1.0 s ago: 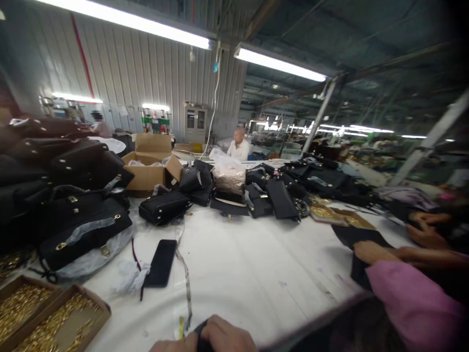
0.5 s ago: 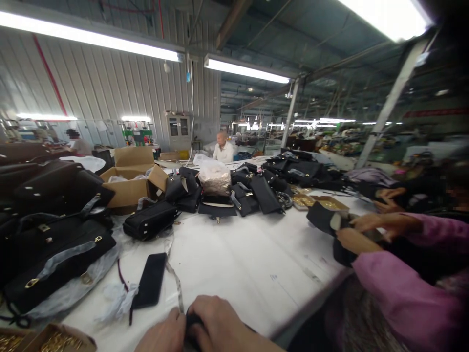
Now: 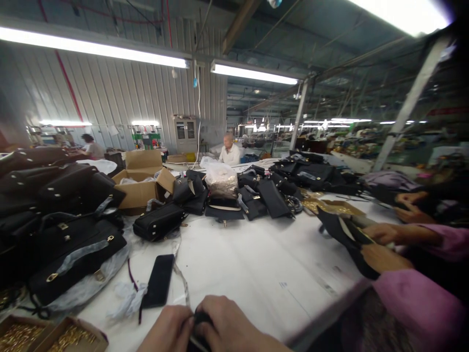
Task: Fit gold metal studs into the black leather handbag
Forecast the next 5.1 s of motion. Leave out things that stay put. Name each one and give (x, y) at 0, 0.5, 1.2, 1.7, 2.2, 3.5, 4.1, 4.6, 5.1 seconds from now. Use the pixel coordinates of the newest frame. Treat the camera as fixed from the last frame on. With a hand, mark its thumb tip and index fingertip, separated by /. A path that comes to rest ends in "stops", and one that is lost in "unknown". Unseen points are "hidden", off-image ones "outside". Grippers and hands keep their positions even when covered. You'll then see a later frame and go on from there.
black leather handbag: (199, 334) outside outside outside outside outside outside outside outside
left hand: (189, 320)/(190, 335) (190, 318)/(185, 342) (189, 320)/(180, 340) (186, 322)/(175, 335) (185, 326)/(188, 328) (186, 325)/(190, 327) (183, 332)/(186, 333) stops
right hand: (204, 330)/(199, 323) (199, 321)/(197, 323) (198, 321)/(195, 323) (196, 325)/(194, 326) (193, 327)/(193, 330) (193, 319)/(196, 332) (190, 328)/(192, 341) (189, 331)/(189, 343) (194, 325)/(193, 336)

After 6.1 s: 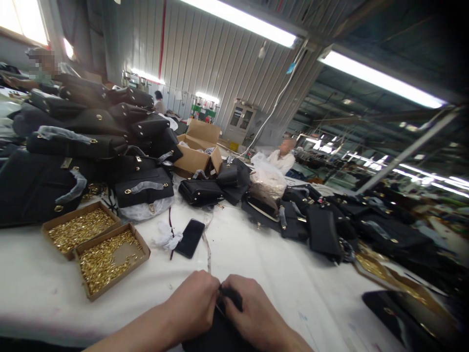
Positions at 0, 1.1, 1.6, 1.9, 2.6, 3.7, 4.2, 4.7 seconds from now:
black leather handbag: (218, 334) (220, 333) (218, 338) (217, 341) (220, 341) (227, 320) (237, 312) (248, 303)
left hand: (216, 299)/(214, 310) (216, 292)/(204, 300) (216, 295)/(205, 304) (217, 296)/(213, 311) (214, 296)/(219, 305) (218, 296)/(219, 301) unknown
right hand: (229, 301)/(225, 299) (224, 291)/(223, 301) (222, 292)/(221, 303) (223, 292)/(222, 305) (228, 300)/(222, 303) (231, 298)/(224, 299) unknown

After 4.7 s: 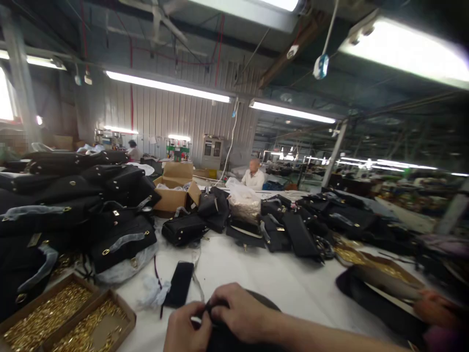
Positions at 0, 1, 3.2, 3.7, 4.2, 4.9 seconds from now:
black leather handbag: (234, 334) (236, 345) hidden hidden hidden (229, 333)
right hand: (218, 318)/(211, 316) (215, 323)/(215, 331) (51, 313)/(51, 313) (55, 295)/(50, 294) (131, 259)/(126, 262) (220, 305)/(215, 310)

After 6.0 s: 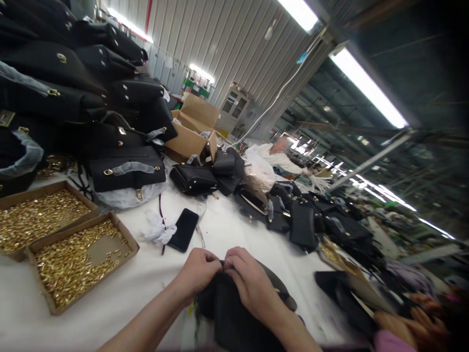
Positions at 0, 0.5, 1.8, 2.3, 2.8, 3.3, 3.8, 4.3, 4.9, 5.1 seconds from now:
black leather handbag: (242, 311) (236, 317) (235, 312) (240, 321) (247, 318) (251, 321) (252, 319) (251, 322) (252, 326) (253, 326)
left hand: (220, 269)/(219, 276) (217, 270)/(217, 275) (216, 274)/(217, 275) (216, 278)/(220, 282) (223, 279)/(224, 283) (223, 281)/(224, 283) (226, 281)/(225, 282) (227, 280)/(224, 282) (223, 280)/(222, 285) (222, 278)/(222, 286)
right hand: (232, 270)/(229, 275) (228, 268)/(226, 275) (228, 273)/(224, 272) (228, 273)/(220, 270) (232, 277)/(231, 275) (234, 284)/(231, 282) (232, 281)/(228, 285) (237, 283)/(234, 287) (235, 286)/(233, 279) (234, 282)/(228, 283)

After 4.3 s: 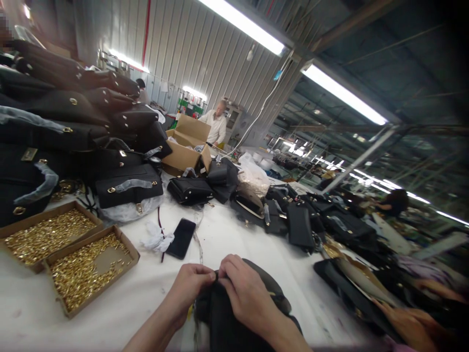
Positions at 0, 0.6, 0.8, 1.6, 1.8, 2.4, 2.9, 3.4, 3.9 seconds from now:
black leather handbag: (240, 313) (242, 317) (242, 316) (244, 322) (245, 326) (242, 325) (237, 320) (239, 320) (242, 323)

